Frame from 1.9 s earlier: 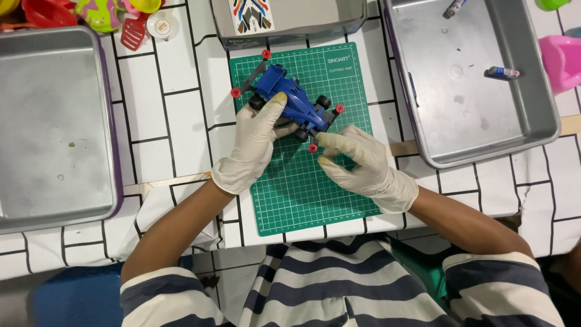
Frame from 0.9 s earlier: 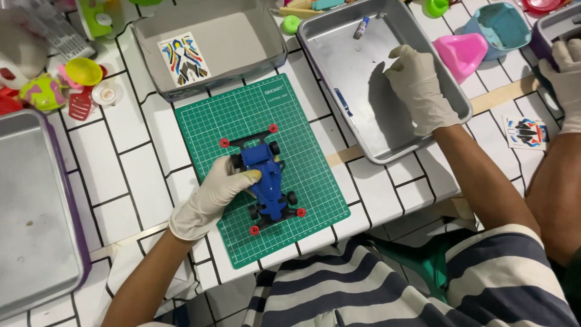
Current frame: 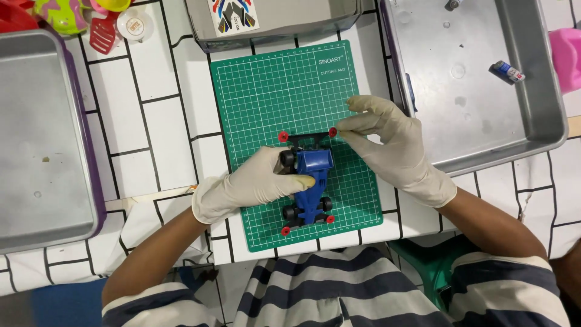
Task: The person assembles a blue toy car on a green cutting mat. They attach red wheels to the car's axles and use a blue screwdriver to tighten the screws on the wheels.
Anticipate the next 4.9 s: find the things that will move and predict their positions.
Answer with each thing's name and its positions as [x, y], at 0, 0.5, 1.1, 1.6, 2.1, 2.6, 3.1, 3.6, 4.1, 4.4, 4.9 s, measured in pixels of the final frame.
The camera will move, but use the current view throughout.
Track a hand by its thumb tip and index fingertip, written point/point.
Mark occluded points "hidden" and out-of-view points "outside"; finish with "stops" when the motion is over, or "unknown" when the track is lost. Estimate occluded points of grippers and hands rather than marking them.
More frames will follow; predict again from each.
left hand: [307, 185]/[315, 173] [309, 189]/[314, 175] [311, 186]/[314, 173] [309, 188]/[311, 176] [310, 189]/[310, 177] [310, 188]/[307, 178] stops
right hand: [340, 134]/[347, 105] [338, 129]/[354, 103] [338, 130]/[349, 113] [335, 136]/[344, 119] [334, 137]/[344, 113] [335, 128]/[334, 120] [331, 133]/[335, 115] [335, 132]/[336, 118] stops

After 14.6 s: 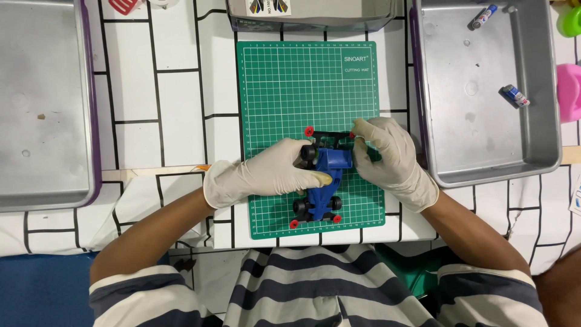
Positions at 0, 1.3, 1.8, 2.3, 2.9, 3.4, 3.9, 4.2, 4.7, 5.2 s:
blue toy car: [325, 178] [328, 179] [329, 178] [323, 157] [305, 129] stops
left hand: [329, 183]/[320, 176] [330, 184]/[321, 174] [336, 182]/[333, 163] [325, 161]/[321, 144] [314, 128]/[306, 111] [312, 129]/[304, 104] [306, 129]/[299, 101] [296, 123]/[307, 111] [299, 123]/[303, 106] [295, 126]/[304, 106]
right hand: [363, 130]/[356, 121] [355, 131]/[354, 117] [359, 124]/[361, 105] [511, 71]/[509, 50] [483, 66]/[487, 43] [411, 128]/[422, 101] [359, 149]/[367, 132] [357, 151]/[370, 137] [356, 146]/[361, 140] [357, 149]/[360, 149]

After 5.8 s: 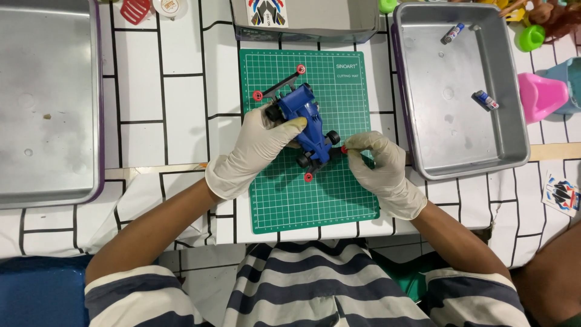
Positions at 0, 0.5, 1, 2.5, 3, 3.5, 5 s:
right hand: [353, 145]/[351, 142] [352, 142]/[350, 143] [355, 144]/[346, 146] [349, 145]/[347, 136] [352, 145]/[344, 140] [349, 145]/[339, 140] [348, 147]/[344, 141]

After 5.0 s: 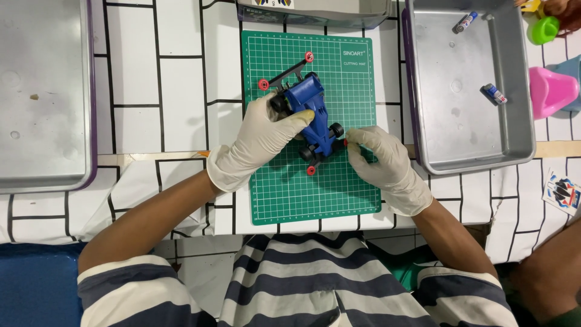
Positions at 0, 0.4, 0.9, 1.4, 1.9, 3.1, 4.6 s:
left hand: [312, 115]/[307, 97] [297, 99]/[298, 89] [301, 103]/[297, 83] [327, 118]/[308, 86] [324, 117]/[307, 92] [309, 113]/[307, 102] [319, 120]/[316, 97]
right hand: [353, 140]/[350, 133] [356, 131]/[352, 126] [356, 128]/[353, 121] [349, 133]/[347, 122] [359, 139]/[362, 123] [516, 101]/[509, 89] [467, 89]/[469, 73]

